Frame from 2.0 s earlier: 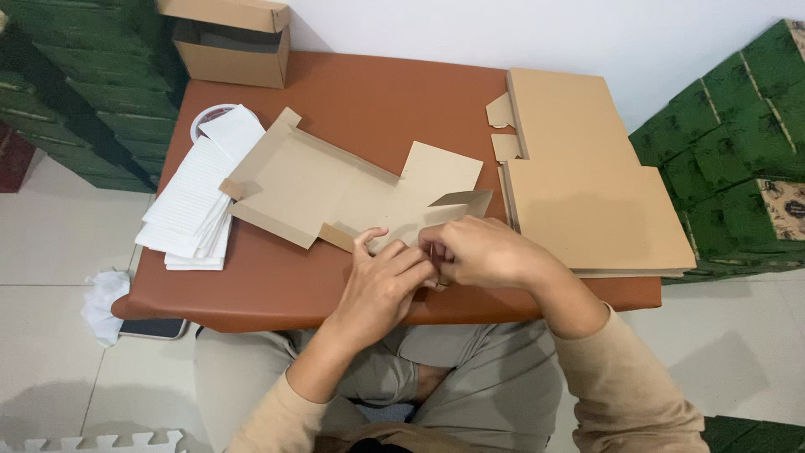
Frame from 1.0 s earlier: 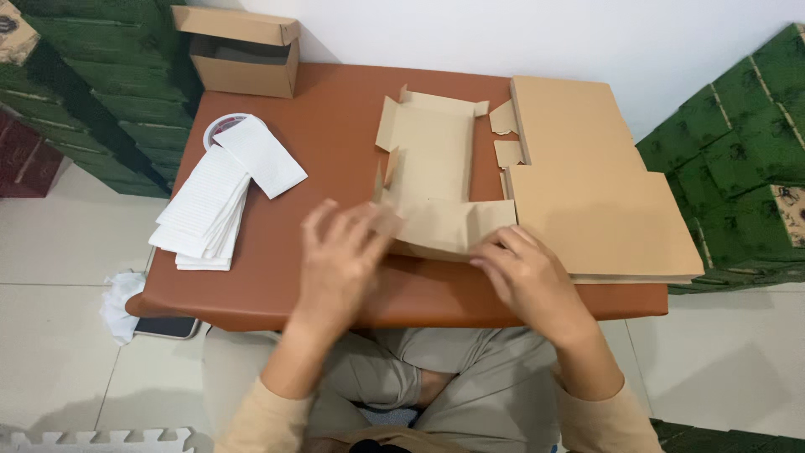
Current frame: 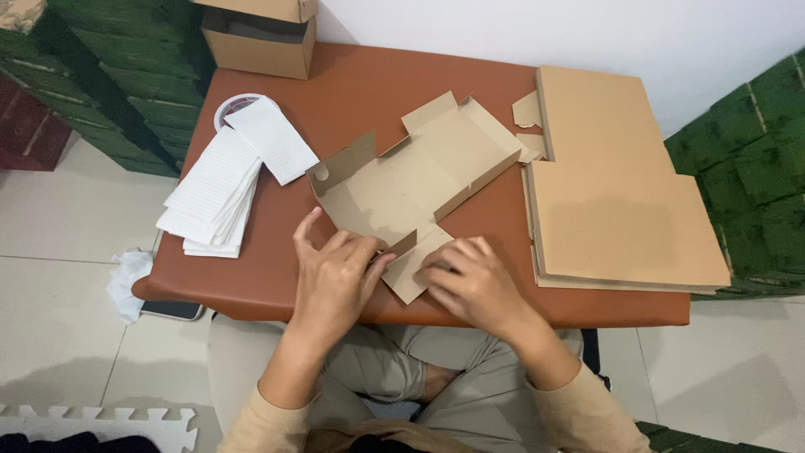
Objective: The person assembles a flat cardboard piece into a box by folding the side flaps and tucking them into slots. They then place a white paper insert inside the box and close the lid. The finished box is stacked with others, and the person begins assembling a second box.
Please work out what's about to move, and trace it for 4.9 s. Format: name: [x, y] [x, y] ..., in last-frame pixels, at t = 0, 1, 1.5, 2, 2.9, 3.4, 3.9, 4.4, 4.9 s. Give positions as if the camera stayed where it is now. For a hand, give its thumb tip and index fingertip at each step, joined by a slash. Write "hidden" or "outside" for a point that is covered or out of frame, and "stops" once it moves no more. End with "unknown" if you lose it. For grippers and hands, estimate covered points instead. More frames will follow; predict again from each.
left hand: [387, 255]/[384, 251] [379, 249]/[378, 255] [377, 248]/[378, 254] [373, 249]/[376, 249] [379, 256]/[378, 259] [380, 258]/[377, 265] stops
right hand: [428, 284]/[426, 282] [401, 268]/[404, 276] [402, 269]/[402, 278] [396, 272]/[395, 281] [398, 261]/[387, 262] [400, 274]/[392, 275] [401, 268]/[390, 274] [390, 269]/[386, 270] [393, 269]/[387, 271]

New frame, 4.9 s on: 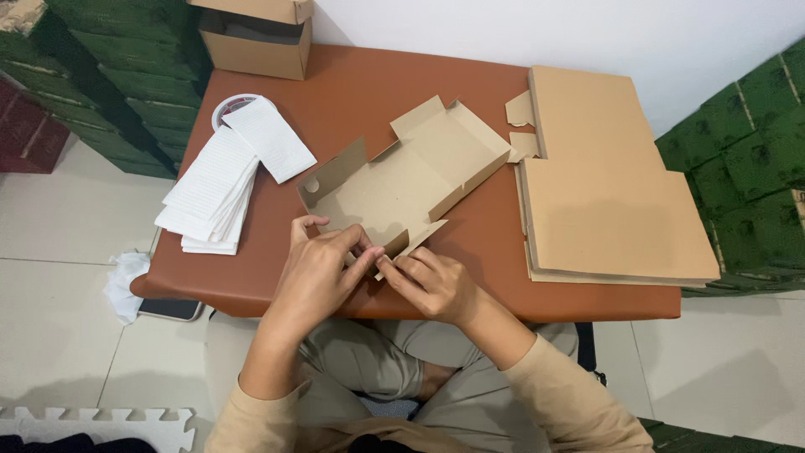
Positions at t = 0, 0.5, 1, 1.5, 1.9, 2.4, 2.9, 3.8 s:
right hand: [388, 262]/[382, 264] [387, 264]/[382, 263] [391, 264]/[393, 271] [384, 266]/[390, 270] [392, 262]/[391, 246] [394, 254]/[398, 257] [383, 273]/[383, 270] [431, 238]/[421, 237]

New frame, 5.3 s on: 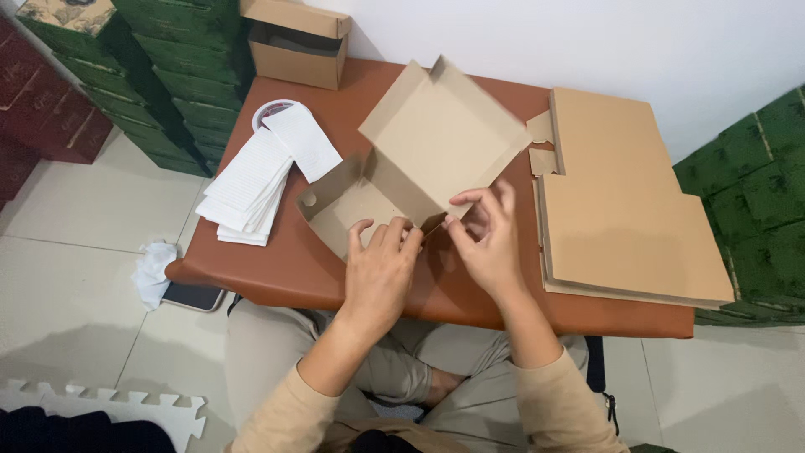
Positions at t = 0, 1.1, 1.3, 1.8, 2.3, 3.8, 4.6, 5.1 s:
left hand: [409, 246]/[413, 242] [396, 232]/[395, 238] [403, 227]/[395, 232] [402, 240]/[397, 246] [396, 236]/[397, 239] [404, 241]/[398, 244] [396, 240]/[402, 233] [419, 237]/[420, 234]
right hand: [451, 220]/[458, 205] [427, 228]/[424, 228] [422, 221]/[420, 226] [413, 214]/[411, 226] [409, 222]/[410, 231] [409, 219]/[408, 234] [405, 218]/[405, 224] [438, 231]/[428, 225]

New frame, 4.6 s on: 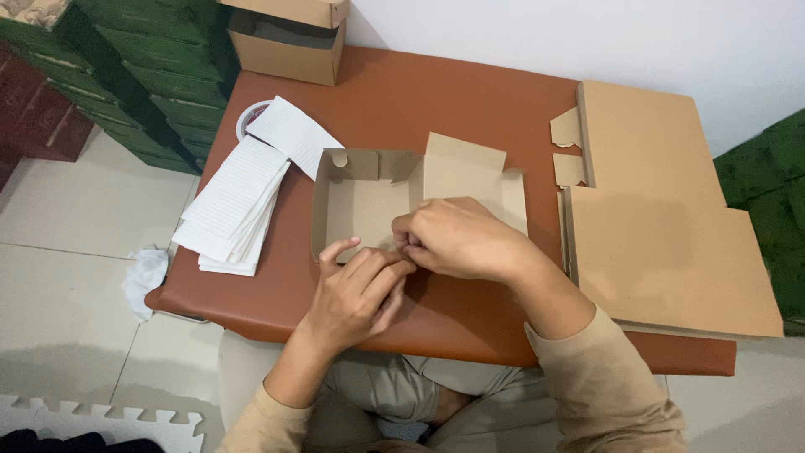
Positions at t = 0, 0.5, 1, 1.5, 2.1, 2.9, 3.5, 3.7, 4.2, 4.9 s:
brown cardboard folding box: [409, 201] [425, 212] [467, 224] [454, 217] [430, 239] [445, 240] stops
left hand: [403, 277]/[410, 269] [430, 277]/[431, 275] [387, 286]/[399, 279] [365, 253]/[405, 218] [420, 303]/[418, 276] [441, 280]/[436, 278] [433, 281]/[429, 278] [430, 278]/[426, 275] [432, 279]/[426, 278] [427, 278]/[423, 281]
right hand: [413, 248]/[413, 252] [452, 265]/[440, 258] [532, 228]/[503, 209] [482, 322]/[473, 327] [454, 302]/[449, 291] [454, 305]/[459, 315] [455, 306]/[449, 303] [452, 309]/[450, 309] [451, 315]/[451, 314] [451, 316]/[451, 316]

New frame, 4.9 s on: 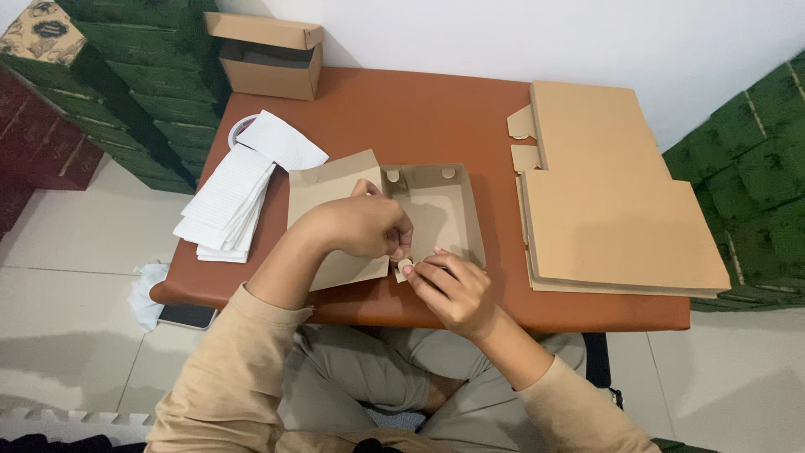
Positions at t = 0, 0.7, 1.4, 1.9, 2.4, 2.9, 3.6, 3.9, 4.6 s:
brown cardboard folding box: [409, 220] [405, 215] [403, 214] [405, 216] [402, 216] [391, 217] [386, 214] [387, 213] [402, 201]
left hand: [394, 255]/[392, 258] [405, 257]/[403, 261] [411, 256]/[404, 258] [408, 262]/[402, 261] [408, 261]/[407, 261] [391, 280]/[392, 261] [379, 263]/[386, 264] [386, 265]/[385, 264] [338, 202]/[351, 198]
right hand: [409, 277]/[413, 280] [408, 271]/[414, 278] [409, 274]/[415, 279] [406, 275]/[414, 281] [407, 268]/[413, 278] [415, 270]/[409, 275] [395, 255]/[398, 255] [395, 248]/[394, 260] [475, 194]/[471, 193]

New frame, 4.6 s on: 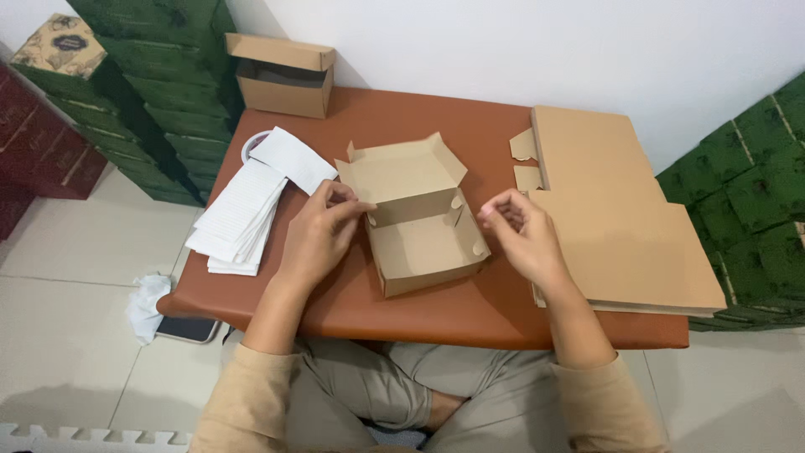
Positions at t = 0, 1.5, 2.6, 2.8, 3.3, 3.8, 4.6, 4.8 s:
brown cardboard folding box: [418, 216] [419, 183] [416, 210] [420, 215] [420, 212] [417, 203] [425, 204] [425, 204]
left hand: [356, 216]/[368, 214] [380, 164]/[359, 167] [388, 232]/[377, 232] [390, 246]/[382, 249] [387, 236]/[386, 234] [397, 230]/[398, 221] [401, 234]/[402, 230] [402, 234]/[402, 232]
right hand: [487, 212]/[483, 210] [489, 158]/[520, 105] [410, 234]/[400, 233] [414, 255]/[405, 254] [403, 256]/[416, 254] [407, 230]/[409, 221] [414, 234]/[415, 233] [415, 235]/[416, 233]

